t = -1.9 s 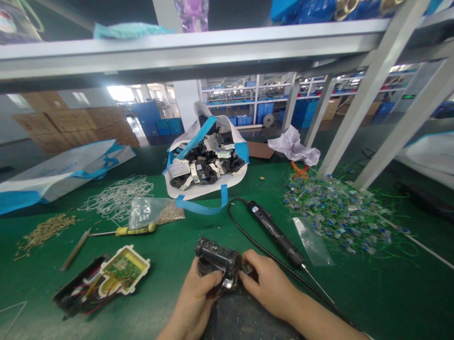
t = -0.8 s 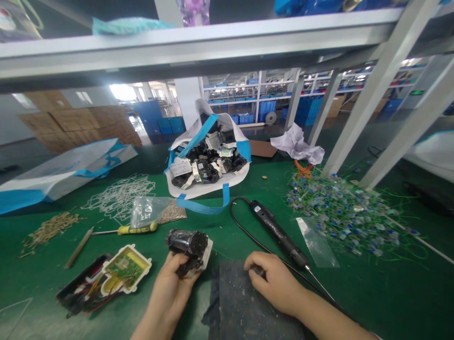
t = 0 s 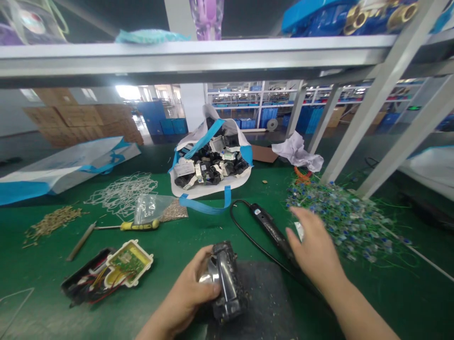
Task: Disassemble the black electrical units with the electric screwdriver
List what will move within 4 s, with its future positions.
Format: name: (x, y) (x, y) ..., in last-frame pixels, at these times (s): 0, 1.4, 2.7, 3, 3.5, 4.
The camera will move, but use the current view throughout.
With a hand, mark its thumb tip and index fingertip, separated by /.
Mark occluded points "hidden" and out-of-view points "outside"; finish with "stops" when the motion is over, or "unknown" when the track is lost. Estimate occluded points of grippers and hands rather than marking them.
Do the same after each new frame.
black electrical unit housing: (226, 280) (242, 289) (237, 279) (238, 279) (239, 280) (242, 280)
black electric screwdriver: (274, 233) (281, 210) (237, 244) (237, 245) (233, 248) (212, 278)
left hand: (222, 286)/(222, 250) (243, 334)/(242, 272) (237, 320)/(236, 263) (237, 321)/(235, 263) (237, 330)/(236, 263) (238, 324)/(237, 262)
right hand: (291, 228)/(289, 211) (281, 219)/(288, 196) (258, 243)/(267, 217) (258, 241)/(269, 217) (258, 242)/(269, 216) (261, 272)/(270, 228)

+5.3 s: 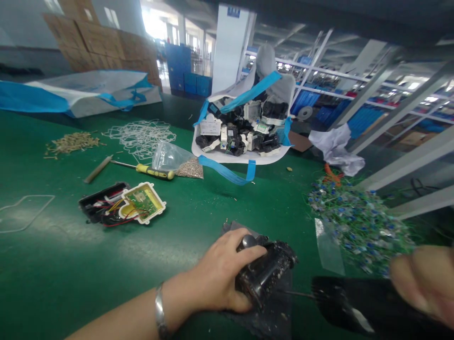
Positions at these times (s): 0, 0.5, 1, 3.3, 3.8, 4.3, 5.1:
black electrical unit housing: (267, 271) (271, 282) (268, 281) (266, 272) (266, 274) (256, 248) (231, 208)
black electric screwdriver: hidden (390, 240) (387, 226) hidden hidden hidden (291, 223)
left hand: (245, 302)/(266, 251) (240, 305)/(273, 265) (241, 306)/(272, 262) (254, 303)/(261, 253) (254, 303)/(260, 250) (260, 285)/(253, 234) (231, 220)/(233, 208)

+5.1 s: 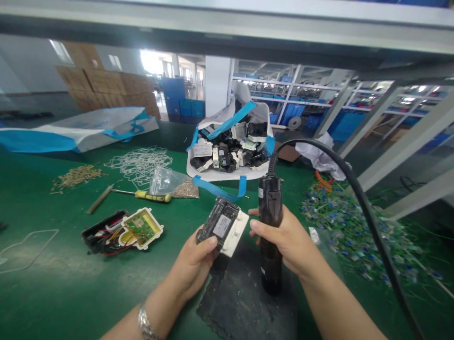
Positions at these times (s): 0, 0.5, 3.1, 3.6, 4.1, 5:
black electrical unit housing: (219, 226) (228, 244) (224, 250) (223, 250) (219, 245) (211, 235)
white cover with circuit board: (236, 233) (247, 245) (248, 296) (248, 298) (246, 287) (239, 268)
black electric screwdriver: (270, 234) (265, 236) hidden hidden (381, 226) (268, 222)
left hand: (219, 237)/(222, 225) (236, 271)/(238, 235) (213, 233)/(232, 239) (212, 233)/(232, 239) (210, 229)/(227, 232) (200, 221)/(219, 220)
right hand: (249, 220)/(256, 210) (244, 231)/(250, 213) unknown

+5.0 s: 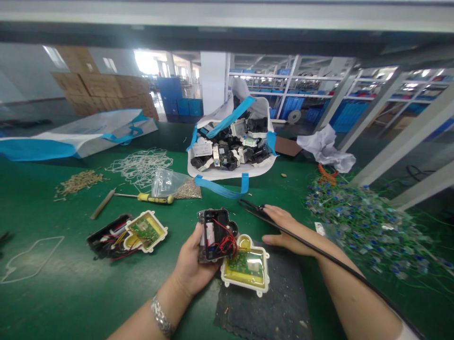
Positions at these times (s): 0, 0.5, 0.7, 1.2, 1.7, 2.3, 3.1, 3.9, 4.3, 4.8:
black electrical unit housing: (216, 235) (212, 232) (214, 234) (222, 246) (204, 231) (206, 238) (218, 243) (209, 243) (213, 244) (212, 238)
white cover with circuit board: (245, 267) (243, 256) (245, 262) (275, 266) (290, 261) (279, 265) (265, 258) (271, 264) (268, 272) (270, 272)
black electric screwdriver: (273, 219) (300, 239) stops
left hand: (204, 221)/(223, 220) (198, 221)/(219, 216) (198, 222)/(223, 219) (228, 245)/(235, 236) (206, 226)/(207, 222) (204, 229)/(210, 230) (220, 235)/(225, 228) (214, 237)/(214, 232) (212, 235)/(206, 225) (244, 261)/(256, 261)
right hand: (262, 236)/(262, 209) (269, 290)/(244, 231) (253, 308)/(245, 234) (290, 261)/(262, 239) (303, 247)/(276, 237) (293, 263)/(265, 237) (258, 270)/(250, 254) (278, 244)/(280, 260) (257, 260)/(261, 277) (261, 257)/(269, 275)

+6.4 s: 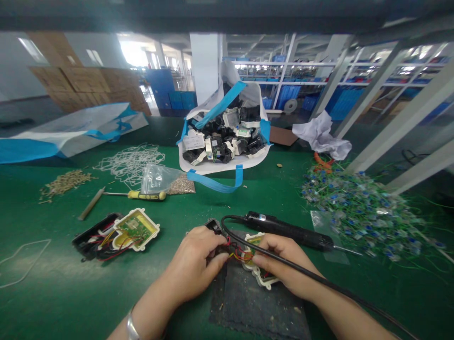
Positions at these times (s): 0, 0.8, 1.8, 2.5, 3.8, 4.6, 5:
black electrical unit housing: (213, 236) (212, 240) (210, 243) (185, 245) stops
white cover with circuit board: (261, 262) (262, 261) (264, 261) (241, 258) (244, 272) (240, 269) (243, 266)
left hand: (226, 253)/(229, 246) (232, 259)/(233, 264) (216, 238)/(219, 240) (230, 247)/(233, 238) (236, 252)/(239, 253) (230, 254)/(231, 252) (234, 274)/(239, 287)
right hand: (252, 257)/(261, 262) (249, 249)/(251, 266) (272, 240)/(260, 252) (292, 208)/(267, 213) (250, 252)/(246, 257) (269, 259)/(261, 247) (268, 269)/(255, 254)

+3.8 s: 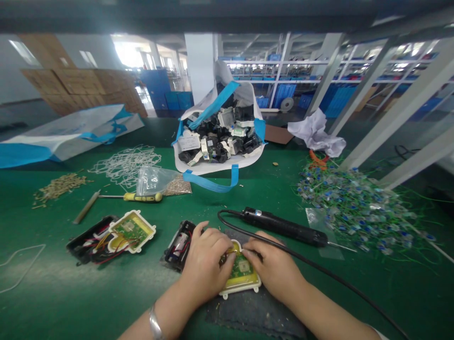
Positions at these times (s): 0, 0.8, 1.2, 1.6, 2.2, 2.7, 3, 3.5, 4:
white cover with circuit board: (240, 270) (235, 267) (237, 264) (233, 258) (232, 266) (236, 264) (237, 260) (236, 248) (228, 247)
thin white rubber gasket: hidden (250, 271) (251, 270) (248, 271) (234, 288) (232, 305) (237, 296) (239, 276) (238, 262)
left hand: (231, 251)/(234, 252) (225, 252)/(226, 251) (228, 272)/(233, 285) (239, 283)/(243, 292) (218, 268)/(222, 280) (220, 281)/(226, 281) (227, 279)/(235, 281) (221, 268)/(228, 270) (217, 252)/(212, 231)
right hand: (245, 250)/(241, 255) (261, 256)/(254, 245) (259, 266)/(248, 251) (270, 272)/(250, 246) (244, 281)/(243, 286) (247, 302)/(244, 312) (246, 289)/(248, 297) (245, 261)/(247, 267) (257, 245)/(253, 243)

